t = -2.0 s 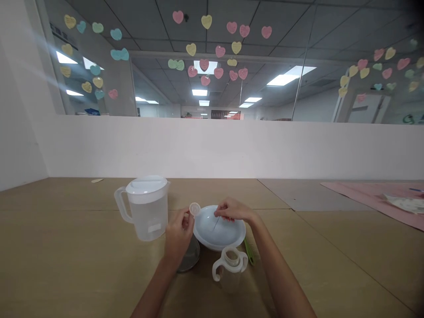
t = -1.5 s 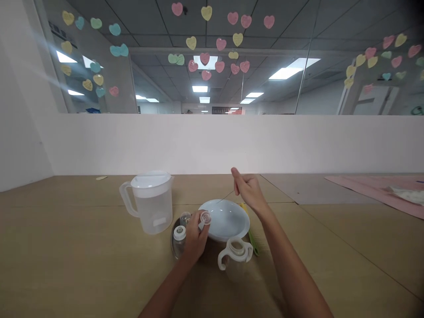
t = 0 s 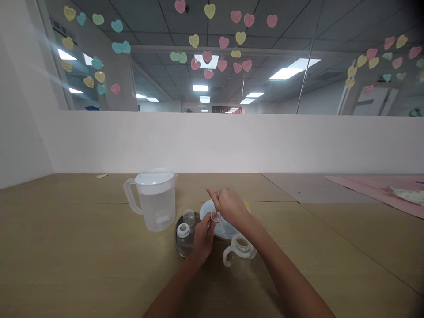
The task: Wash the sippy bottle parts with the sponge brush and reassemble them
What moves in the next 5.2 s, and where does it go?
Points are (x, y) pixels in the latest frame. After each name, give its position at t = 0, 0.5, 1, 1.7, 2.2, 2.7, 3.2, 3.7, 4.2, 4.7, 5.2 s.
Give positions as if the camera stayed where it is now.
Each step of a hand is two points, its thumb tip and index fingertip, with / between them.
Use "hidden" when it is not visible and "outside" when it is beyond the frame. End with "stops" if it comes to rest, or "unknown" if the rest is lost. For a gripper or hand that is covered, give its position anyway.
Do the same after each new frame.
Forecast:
clear weighted straw with round valve disc: (216, 216) (212, 215) (212, 213) (213, 212) (214, 211) (222, 212) (222, 210) (212, 212) (215, 215) (215, 206) (219, 196)
left hand: (215, 218)/(219, 222) (214, 215)/(218, 216) (213, 214)/(216, 217) (215, 213)/(217, 208) (217, 213)/(219, 210) (223, 214)/(225, 214) (222, 214)/(224, 212) (215, 215)/(216, 214) (218, 216)/(218, 216) (206, 217)/(209, 215) (182, 220)/(185, 219)

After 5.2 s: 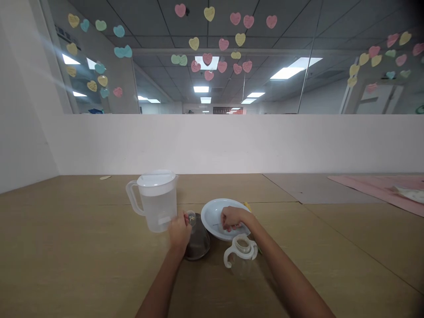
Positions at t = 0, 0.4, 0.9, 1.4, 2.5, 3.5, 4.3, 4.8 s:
clear weighted straw with round valve disc: (220, 197) (223, 187) (231, 213) (227, 216) (237, 219) (244, 242) stops
white screw collar with nipple: (187, 226) (189, 222) (191, 217) (193, 217) (198, 209) (210, 212) (208, 210) (207, 219)
left hand: (184, 221)/(187, 220) (187, 224)/(189, 221) (188, 215)/(188, 210) (189, 214)/(188, 210) (192, 214)/(193, 213) (208, 220)/(206, 209) (206, 217)/(209, 214) (203, 218)/(205, 219)
right hand: (227, 229)/(226, 231) (225, 189)/(223, 191) (235, 214)/(232, 219) (230, 217)/(231, 221) (238, 238)/(235, 221) (208, 225)/(208, 210) (204, 219)/(204, 212) (207, 228)/(205, 222)

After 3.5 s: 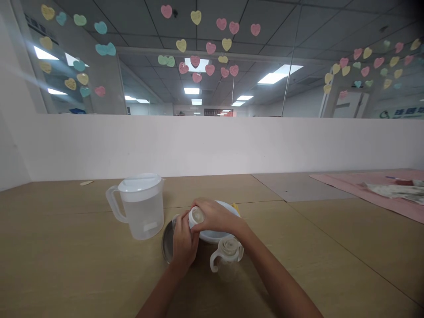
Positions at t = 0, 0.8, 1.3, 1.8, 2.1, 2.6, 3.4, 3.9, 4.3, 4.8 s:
white screw collar with nipple: (195, 217) (193, 215) (192, 225) (200, 213) (219, 198) (221, 214) (221, 243) (222, 244) (224, 240) (224, 240)
left hand: (195, 225)/(193, 214) (192, 222)/(196, 219) (190, 223)/(193, 224) (196, 224)/(199, 230) (225, 248)/(225, 235) (224, 249)/(225, 238) (228, 258)/(219, 231) (229, 260)/(221, 231) (222, 256)/(223, 231) (224, 255)/(222, 231)
right hand: (194, 231)/(194, 215) (190, 225)/(190, 217) (192, 235)/(190, 227) (197, 220)/(194, 209) (218, 204)/(210, 185) (221, 216)/(219, 212) (226, 239)/(221, 237) (222, 240)/(221, 234) (223, 249)/(221, 231) (226, 250)/(224, 231)

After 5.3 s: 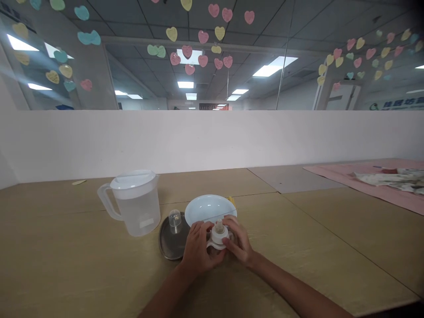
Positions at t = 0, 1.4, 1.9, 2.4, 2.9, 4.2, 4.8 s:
clear plastic bottle cap: (175, 221) (175, 221) (175, 221) (176, 219) (173, 210) (218, 228) (218, 229)
left hand: (221, 247)/(215, 229) (222, 250)/(216, 223) (222, 252)/(219, 227) (180, 219)/(178, 211) (178, 212)/(171, 207) (214, 240)/(215, 223) (215, 241)/(218, 222)
right hand: (226, 240)/(220, 228) (225, 240)/(218, 230) (221, 244)/(223, 231) (222, 245)/(221, 230) (221, 244)/(221, 230) (219, 243)/(225, 214) (220, 244)/(221, 220)

